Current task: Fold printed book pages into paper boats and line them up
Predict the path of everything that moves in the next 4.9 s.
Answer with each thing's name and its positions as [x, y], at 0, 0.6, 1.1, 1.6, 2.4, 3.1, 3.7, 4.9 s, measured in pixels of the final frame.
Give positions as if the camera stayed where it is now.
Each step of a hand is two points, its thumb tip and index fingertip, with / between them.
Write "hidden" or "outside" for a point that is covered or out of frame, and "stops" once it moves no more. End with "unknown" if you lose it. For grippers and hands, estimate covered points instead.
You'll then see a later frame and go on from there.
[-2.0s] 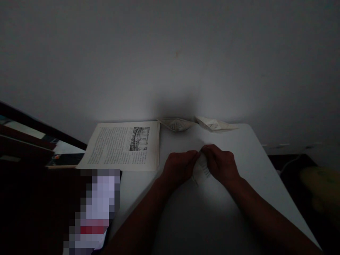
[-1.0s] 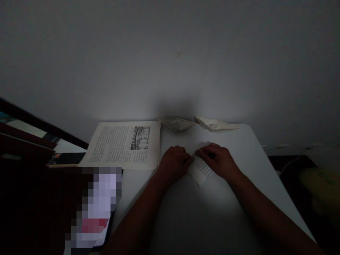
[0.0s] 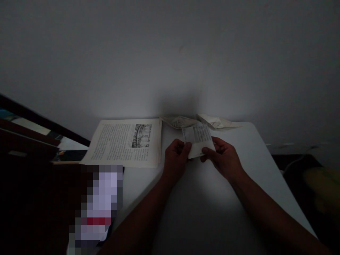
folded printed book page: [198, 141] [203, 146] [203, 157] [203, 158] [203, 158] [201, 156] stops
left hand: [191, 144]/[185, 151] [195, 153]/[189, 159] [196, 159]/[192, 162] [195, 159]/[192, 163] [195, 160]/[192, 163] stops
right hand: [204, 150]/[202, 140] [203, 151]/[213, 133] [199, 155]/[203, 138] [209, 153]/[209, 149] [216, 151]/[215, 153] [199, 162]/[201, 156] [200, 162]/[200, 155] [196, 166]/[199, 154]

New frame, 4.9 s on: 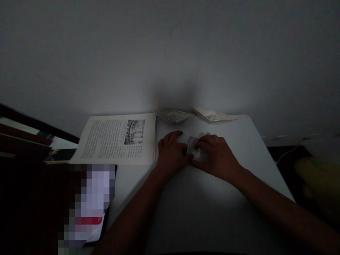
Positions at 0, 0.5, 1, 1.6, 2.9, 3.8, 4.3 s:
folded printed book page: [197, 150] [198, 150] [200, 150] [201, 151] [200, 151] [203, 150] [201, 157]
left hand: [191, 157]/[187, 156] [192, 157]/[187, 156] [191, 157]/[187, 156] [191, 157]/[187, 156] [191, 158]/[187, 157] [192, 152]/[188, 157] [194, 151]/[191, 150]
right hand: [192, 161]/[195, 149] [200, 162]/[200, 149] [209, 163]/[206, 143] [209, 157]/[208, 140] [212, 147]/[208, 136] [209, 144]/[206, 137] [211, 146]/[209, 145]

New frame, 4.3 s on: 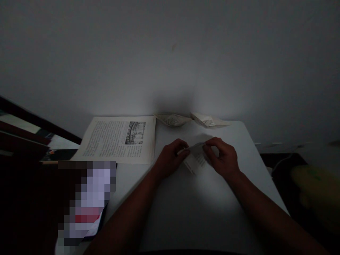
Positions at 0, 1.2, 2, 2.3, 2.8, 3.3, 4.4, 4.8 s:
folded printed book page: [195, 157] [194, 156] [186, 165] [185, 163] [185, 164] stops
left hand: [189, 152]/[187, 151] [188, 147]/[184, 148] [188, 149]/[187, 155] [185, 148]/[182, 152] stops
right hand: [205, 147]/[203, 147] [204, 149]/[204, 146] [198, 156]/[196, 153] [196, 157]/[194, 155] [195, 159]/[191, 157] [191, 172]/[191, 158] [185, 172]/[187, 172] [182, 178]/[186, 168]

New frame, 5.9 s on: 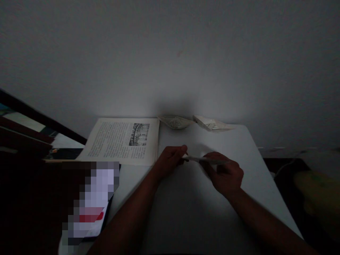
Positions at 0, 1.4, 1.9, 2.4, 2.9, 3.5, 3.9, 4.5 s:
folded printed book page: [203, 160] [196, 166] [196, 174] [199, 173] [198, 165] [185, 152] [198, 147] [199, 151]
left hand: [186, 147]/[181, 162] [194, 152]/[191, 155] [192, 157]/[189, 163] [199, 156]/[192, 161] [197, 154]/[191, 161] [169, 137]/[170, 150] [178, 150]/[180, 139] [190, 161]/[193, 155]
right hand: [202, 164]/[202, 161] [195, 156]/[197, 154] [195, 159]/[194, 159] [198, 158]/[196, 160] [204, 154]/[199, 150] [196, 158]/[197, 145] [213, 148]/[215, 136] [205, 154]/[204, 145]

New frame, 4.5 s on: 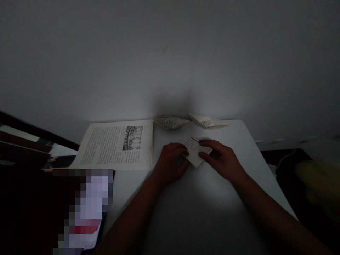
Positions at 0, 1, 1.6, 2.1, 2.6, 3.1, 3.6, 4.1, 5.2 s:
folded printed book page: [195, 151] [191, 154] [191, 157] [191, 160] [192, 160] [191, 160] [192, 162] [188, 164] [188, 162]
left hand: [186, 162]/[189, 156] [179, 151]/[179, 149] [179, 153]/[178, 148] [180, 155]/[176, 148] [179, 156]/[177, 152] [178, 156]/[179, 154] [184, 156]/[181, 149] [177, 146]/[178, 151] [175, 146]/[177, 151]
right hand: [201, 154]/[199, 145] [202, 152]/[201, 153] [200, 150]/[201, 152] [201, 151]/[202, 153] [202, 153]/[204, 155] [197, 152]/[198, 147] [196, 153]/[198, 152] [196, 161]/[196, 153] [201, 154]/[202, 154]

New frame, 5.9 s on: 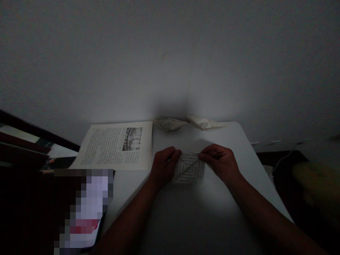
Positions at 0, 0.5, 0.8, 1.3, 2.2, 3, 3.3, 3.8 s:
folded printed book page: [189, 167] [190, 165] [191, 168] [191, 165] [192, 167] [201, 151] [200, 155] [202, 160]
left hand: [180, 151]/[174, 163] [179, 151]/[172, 164] [180, 152]/[173, 165] [180, 151]/[173, 164] [182, 150]/[177, 163] [184, 156]/[183, 158] [185, 158]/[188, 158] [187, 159]/[190, 158]
right hand: [199, 157]/[202, 154] [201, 154]/[197, 153] [201, 154]/[199, 155] [196, 157]/[192, 159] [190, 167]/[186, 162] [219, 145]/[211, 148] [207, 161]/[205, 150] [209, 163]/[199, 159]

